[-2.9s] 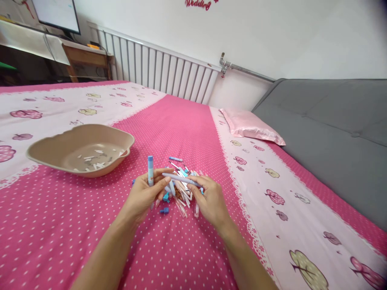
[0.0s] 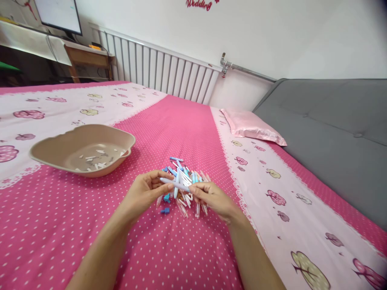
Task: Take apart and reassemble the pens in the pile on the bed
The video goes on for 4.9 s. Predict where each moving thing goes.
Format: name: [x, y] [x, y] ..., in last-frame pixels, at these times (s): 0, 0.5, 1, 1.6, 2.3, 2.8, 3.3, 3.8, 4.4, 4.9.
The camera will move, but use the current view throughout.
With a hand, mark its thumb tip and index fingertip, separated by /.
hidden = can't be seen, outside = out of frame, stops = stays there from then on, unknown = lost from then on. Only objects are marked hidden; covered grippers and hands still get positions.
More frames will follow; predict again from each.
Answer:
light blue pen: [175, 184] [177, 187] [177, 184] [180, 180] [180, 184] [179, 180] [174, 177] [154, 170] [164, 178] [159, 177]
white pen refill: hidden hidden hidden hidden hidden hidden [195, 176] [202, 169] [198, 175] hidden
left hand: [177, 186]/[174, 180] [175, 185]/[178, 179] [174, 175]/[167, 185] [180, 184]/[176, 172] [170, 174]/[166, 202] [176, 182]/[177, 183] [171, 175]/[170, 187] [156, 170]/[153, 167] [161, 175]/[159, 173] [144, 173]/[140, 167]
right hand: [189, 188]/[187, 199] [189, 191]/[188, 207] [185, 190]/[182, 200] [191, 185]/[186, 181] [194, 185]/[188, 179] [196, 182]/[190, 177] [201, 178]/[200, 170] [211, 173]/[209, 173] [199, 180]/[199, 166] [214, 177]/[221, 164]

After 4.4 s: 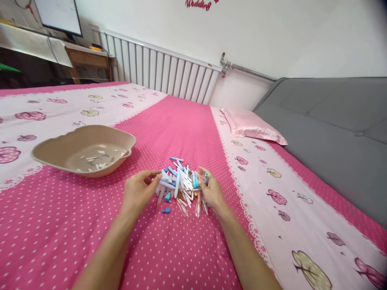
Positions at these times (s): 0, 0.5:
left hand: [161, 176]/[160, 173] [144, 173]/[141, 167]
right hand: [200, 180]/[199, 166] [215, 177]/[221, 164]

